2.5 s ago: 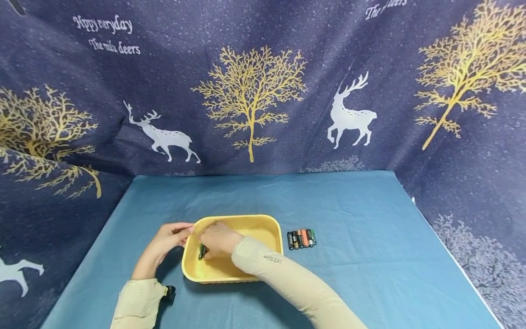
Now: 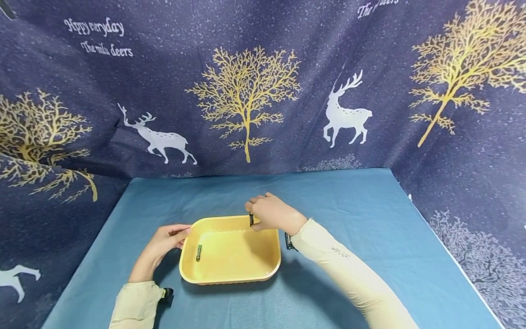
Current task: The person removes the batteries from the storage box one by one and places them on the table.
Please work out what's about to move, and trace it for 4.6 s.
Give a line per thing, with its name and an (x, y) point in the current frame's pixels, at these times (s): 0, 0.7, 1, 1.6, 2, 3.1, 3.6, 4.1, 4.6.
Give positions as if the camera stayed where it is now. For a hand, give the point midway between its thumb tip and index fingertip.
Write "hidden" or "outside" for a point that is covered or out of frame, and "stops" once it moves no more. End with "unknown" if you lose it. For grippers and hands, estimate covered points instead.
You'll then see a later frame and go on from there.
black battery: (251, 219) (268, 218) (276, 216) (294, 216) (308, 222) (314, 233) stops
right hand: (250, 224) (265, 220) (273, 219) (292, 220) (308, 227) (315, 238) (313, 230) (285, 216) (254, 213)

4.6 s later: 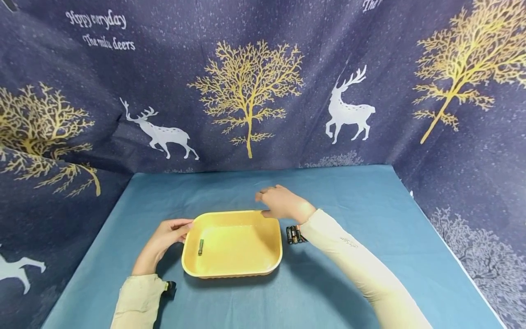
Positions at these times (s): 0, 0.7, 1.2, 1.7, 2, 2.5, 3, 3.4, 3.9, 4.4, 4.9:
green battery: (201, 247) (201, 247) (201, 247) (201, 247) (202, 247) (209, 246) (219, 240) (227, 230) (242, 222) (258, 218) (276, 218)
right hand: (256, 209) (210, 226) (198, 243) (195, 249) (196, 248) (206, 249) (216, 242) (225, 235) (240, 228) (255, 223) (272, 222)

